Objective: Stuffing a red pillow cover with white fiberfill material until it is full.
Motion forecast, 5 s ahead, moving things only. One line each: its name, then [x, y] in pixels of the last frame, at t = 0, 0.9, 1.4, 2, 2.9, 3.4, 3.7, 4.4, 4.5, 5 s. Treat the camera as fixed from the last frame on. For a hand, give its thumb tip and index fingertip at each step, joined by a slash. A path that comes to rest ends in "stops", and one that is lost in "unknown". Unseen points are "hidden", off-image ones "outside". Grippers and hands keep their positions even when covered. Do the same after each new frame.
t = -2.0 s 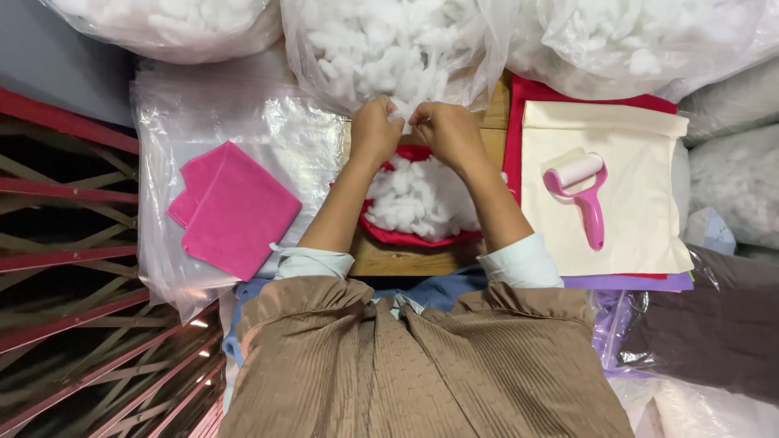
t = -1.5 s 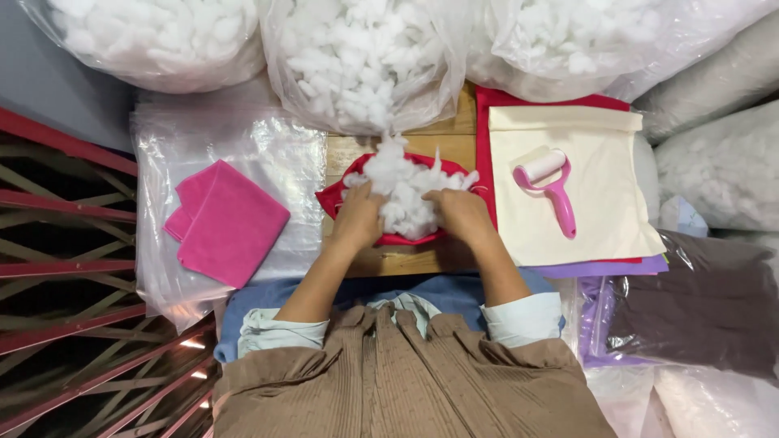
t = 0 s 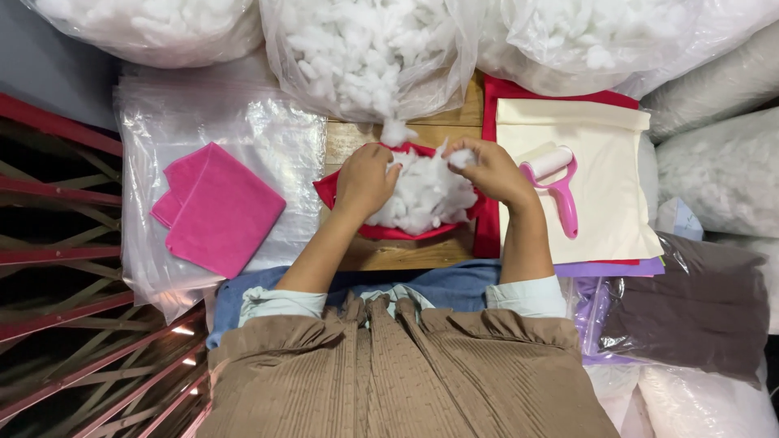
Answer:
white fiberfill stuffing: [420, 192] [408, 196] [411, 196] [423, 200] [424, 200] [417, 200] [411, 200] [404, 199] [406, 197] [406, 192]
left hand: [398, 166]/[389, 162] [390, 226]/[388, 201] [416, 211]/[408, 185] [425, 205]/[419, 182] [414, 194]/[426, 187] [409, 236]/[417, 182] [388, 232]/[401, 189] [408, 223]/[393, 171] [406, 213]/[396, 174] [426, 229]/[430, 202]
right hand: [450, 172]/[444, 159] [442, 211]/[426, 198] [439, 199]/[431, 187] [458, 188]/[456, 173] [454, 191]/[449, 186] [433, 200]/[440, 162] [434, 229]/[428, 184] [413, 235]/[407, 173] [418, 221]/[416, 174] [459, 203]/[457, 185]

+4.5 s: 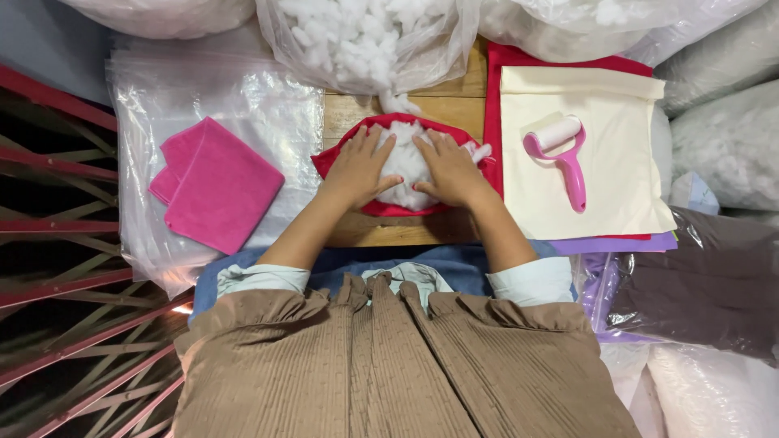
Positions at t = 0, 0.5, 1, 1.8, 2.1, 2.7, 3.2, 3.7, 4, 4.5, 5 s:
red pillow cover: [399, 165] [396, 162] [403, 165] [407, 170] [414, 175] [417, 154] [411, 152] [415, 147] stops
white fiberfill stuffing: [404, 164] [404, 159] [410, 164] [408, 166] [413, 173] [416, 150] [410, 151] [416, 150] stops
left hand: [403, 180]/[392, 139] [424, 196]/[429, 169] [409, 192]/[412, 174] [335, 158]/[337, 155] [350, 162]/[352, 161] [360, 151]/[356, 128] [348, 152]/[339, 120] [348, 150]/[344, 144] [338, 111]/[356, 119] [335, 131]/[333, 133] [326, 117]/[327, 122]
right hand: [417, 189]/[414, 140] [460, 172]/[457, 154] [444, 190]/[441, 160] [481, 161]/[485, 150] [473, 156]/[477, 158] [482, 155]/[479, 117] [480, 158]/[482, 114] [493, 144]/[494, 137] [510, 116]/[499, 119] [501, 138]/[500, 126] [506, 122]/[509, 123]

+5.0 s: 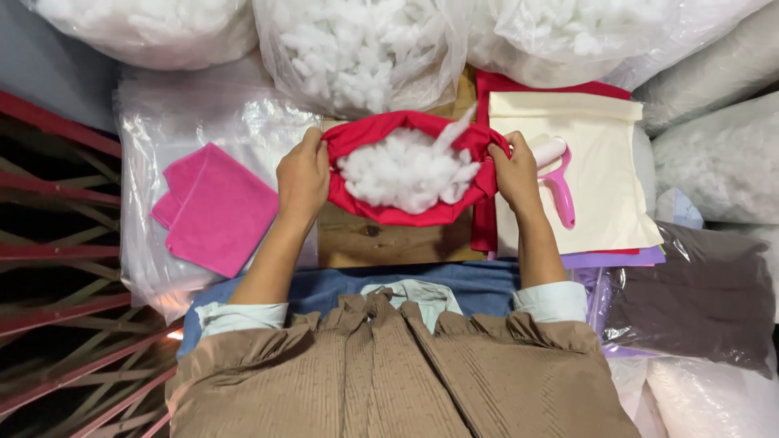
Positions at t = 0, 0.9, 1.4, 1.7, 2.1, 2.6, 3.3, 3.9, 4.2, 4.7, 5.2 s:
red pillow cover: [411, 170] [414, 175] [417, 198] [412, 199] [412, 199] [411, 198] [408, 192] [386, 192] [400, 186] [405, 172] [396, 191]
white fiberfill stuffing: [408, 170] [414, 168] [413, 198] [410, 198] [410, 201] [422, 194] [399, 184] [386, 188] [398, 177] [401, 169] [394, 190]
left hand: [323, 145]/[324, 149] [347, 191]/[335, 145] [362, 182]/[362, 194] [343, 180]/[347, 177] [364, 186]/[356, 172] [409, 209]/[395, 197] [357, 193]/[359, 193] [357, 197]/[344, 185] [333, 191]/[346, 163] [337, 193]/[339, 155] [346, 180]/[339, 176]
right hand: [492, 147]/[495, 148] [494, 179]/[493, 157] [469, 184]/[466, 182] [480, 174]/[476, 171] [457, 187]/[462, 162] [468, 162]/[470, 161] [460, 173]/[459, 166] [425, 184]/[435, 149] [466, 172]/[449, 161] [477, 141]/[470, 135] [422, 206]/[452, 149]

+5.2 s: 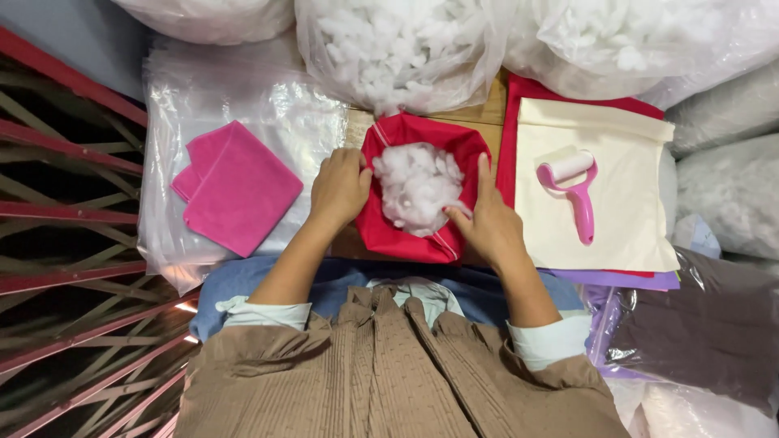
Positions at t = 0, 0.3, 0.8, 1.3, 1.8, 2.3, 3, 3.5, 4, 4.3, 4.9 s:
white fiberfill stuffing: [419, 187] [418, 191] [419, 197] [417, 191] [422, 194] [419, 198] [409, 194] [411, 201] stops
clump of white fiberfill: hidden hidden hidden hidden [396, 114] [396, 114] [396, 114] [407, 112] [405, 115] [429, 146] [428, 184]
left hand: [370, 172]/[363, 167] [394, 142]/[385, 110] [350, 190]/[360, 191] [345, 186]/[353, 167] [414, 190]/[418, 181] [419, 196]/[421, 162] [412, 229]/[410, 180] [387, 126]/[389, 98] [388, 108]/[392, 111] [404, 149]/[408, 142] [432, 214]/[430, 174]
right hand: [446, 206]/[484, 152] [443, 250]/[439, 189] [510, 175]/[510, 149] [501, 194]/[502, 176] [430, 193]/[433, 163] [423, 199]/[426, 164] [411, 219]/[415, 179] [421, 133]/[419, 106] [421, 113]/[414, 106] [456, 156]/[453, 141] [435, 193]/[430, 178]

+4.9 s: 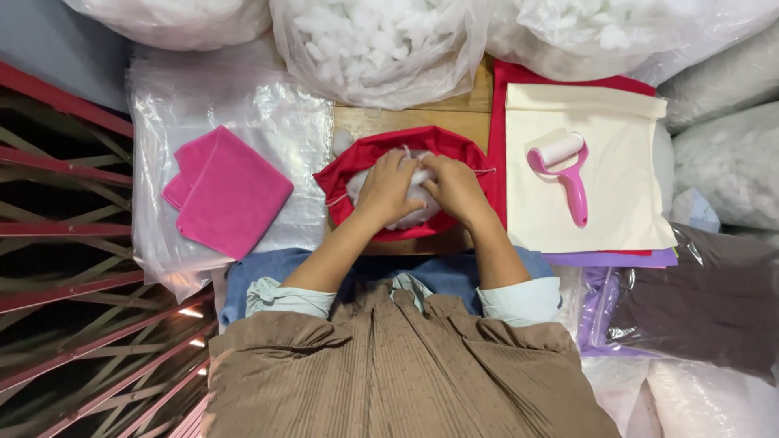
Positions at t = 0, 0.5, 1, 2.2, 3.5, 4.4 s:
white fiberfill stuffing: [405, 195] [411, 192] [414, 186] [394, 199] [411, 193] [392, 205]
left hand: [423, 203]/[419, 163] [406, 184]/[407, 147] [385, 178]/[389, 163] [339, 141]/[342, 124] [415, 233]/[410, 205] [327, 55]/[320, 14]
right hand: [425, 182]/[419, 167] [427, 191]/[425, 158] [459, 175]/[459, 155] [355, 134]/[354, 122] [416, 212]/[421, 192] [346, 62]/[325, 15]

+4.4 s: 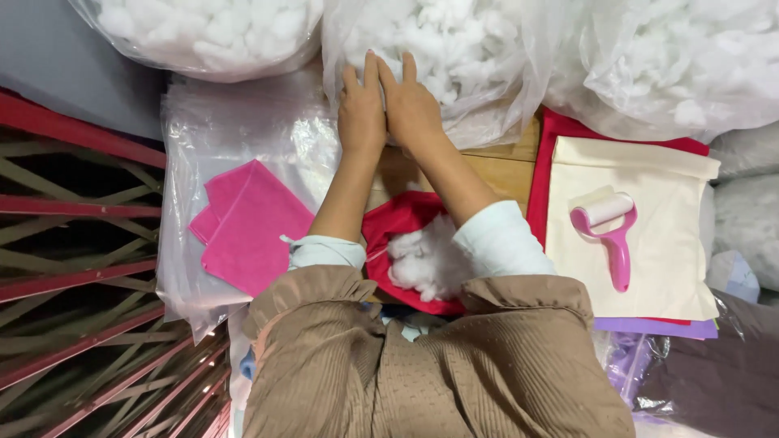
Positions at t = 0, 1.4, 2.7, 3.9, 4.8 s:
red pillow cover: [420, 249] [420, 249] [420, 249] [467, 259] [462, 276]
white fiberfill stuffing: [428, 259] [448, 263] [451, 244] [458, 243] [449, 236]
left hand: [373, 96]/[371, 55] [431, 252]/[432, 247] [427, 275]/[440, 222] [383, 222]/[387, 221] [422, 232]/[426, 201]
right hand: [394, 108]/[377, 58] [464, 257]/[462, 245] [464, 280]/[462, 221] [542, 243]/[529, 234] [474, 257]/[478, 212]

